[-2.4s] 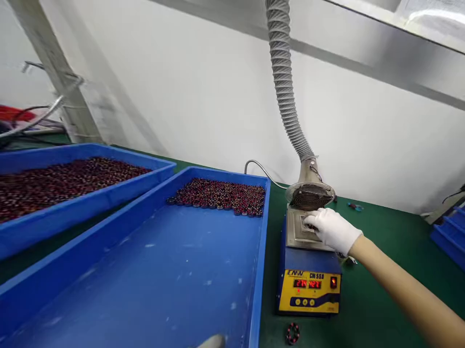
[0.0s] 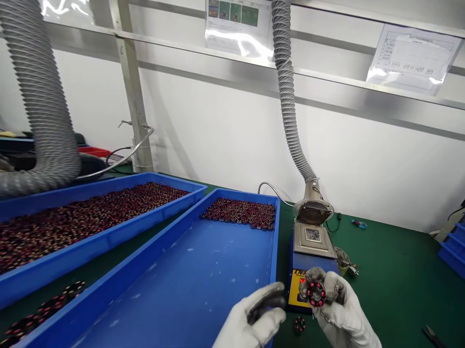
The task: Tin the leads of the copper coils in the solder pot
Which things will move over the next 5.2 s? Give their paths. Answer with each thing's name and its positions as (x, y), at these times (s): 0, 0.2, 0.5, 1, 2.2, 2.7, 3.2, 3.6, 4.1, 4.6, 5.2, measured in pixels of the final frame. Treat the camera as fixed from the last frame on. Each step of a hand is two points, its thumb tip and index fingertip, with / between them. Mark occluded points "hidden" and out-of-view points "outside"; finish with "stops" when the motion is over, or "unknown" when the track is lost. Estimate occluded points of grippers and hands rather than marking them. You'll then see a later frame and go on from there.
ring coil with red copper windings: (315, 294) (313, 300) (316, 304) (318, 307) (267, 260) (245, 230) (263, 224) hidden hidden hidden hidden
ring coil with red copper windings: (299, 325) (299, 325) (299, 325) (299, 325) (299, 325) (299, 325) (299, 325) (312, 299) (333, 256) (331, 259) (330, 261)
left hand: (283, 308)/(284, 286) (306, 305)/(303, 274) (314, 294)/(314, 277) (298, 284)/(295, 260) (264, 268)/(267, 268) (248, 235)/(245, 232) (267, 230)/(267, 225) (298, 347)/(297, 334) (325, 263)/(333, 260) (323, 267)/(330, 249) (322, 265)/(327, 256)
right hand: (322, 314)/(332, 303) (315, 326)/(326, 310) (315, 325)/(328, 314) (324, 328)/(333, 316) (329, 270)/(329, 248) unknown

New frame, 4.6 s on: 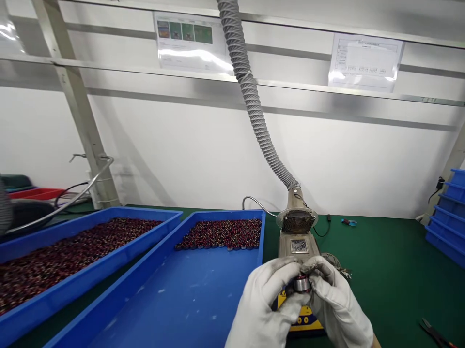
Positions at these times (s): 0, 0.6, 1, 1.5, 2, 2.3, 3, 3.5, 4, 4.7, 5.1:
ring coil with red copper windings: (302, 281) (298, 285) (296, 285) (295, 281) (292, 283) (292, 283) (290, 284) (286, 284) (285, 288) (285, 295) (290, 290)
left hand: (296, 291)/(300, 270) (291, 291)/(296, 280) (284, 292)/(292, 278) (285, 289)/(292, 277) (283, 289)/(291, 279) (275, 292)/(287, 278) (274, 285)/(275, 268) (280, 292)/(286, 274) (277, 286)/(284, 278) (271, 285)/(276, 287) (278, 294)/(284, 290)
right hand: (313, 281)/(306, 272) (324, 267)/(319, 260) (304, 302)/(294, 289) (296, 286)/(297, 272) (302, 276)/(302, 264) (285, 288)/(285, 266) (297, 284)/(290, 272) (287, 289)/(286, 272) (289, 286)/(285, 272) (292, 289)/(283, 277) (297, 289)/(290, 273)

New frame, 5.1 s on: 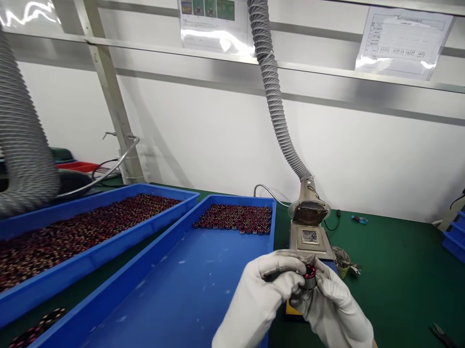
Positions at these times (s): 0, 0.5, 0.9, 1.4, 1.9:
left hand: (298, 279)/(306, 276) (293, 279)/(308, 277) (298, 267)/(299, 244) (301, 270)/(301, 253) (296, 262)/(295, 251)
right hand: (317, 277)/(308, 260) (317, 276)/(306, 263) (308, 283)/(315, 279) (308, 286)/(314, 291) (302, 290)/(307, 297)

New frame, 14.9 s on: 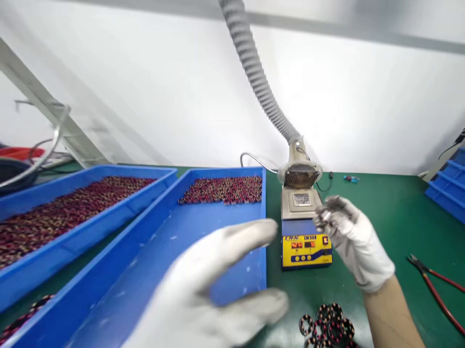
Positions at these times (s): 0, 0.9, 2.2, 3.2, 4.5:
right hand: (335, 216)/(336, 201) (341, 218)/(337, 217) (315, 248)/(305, 232) (317, 255)/(305, 232) (295, 262)/(296, 265)

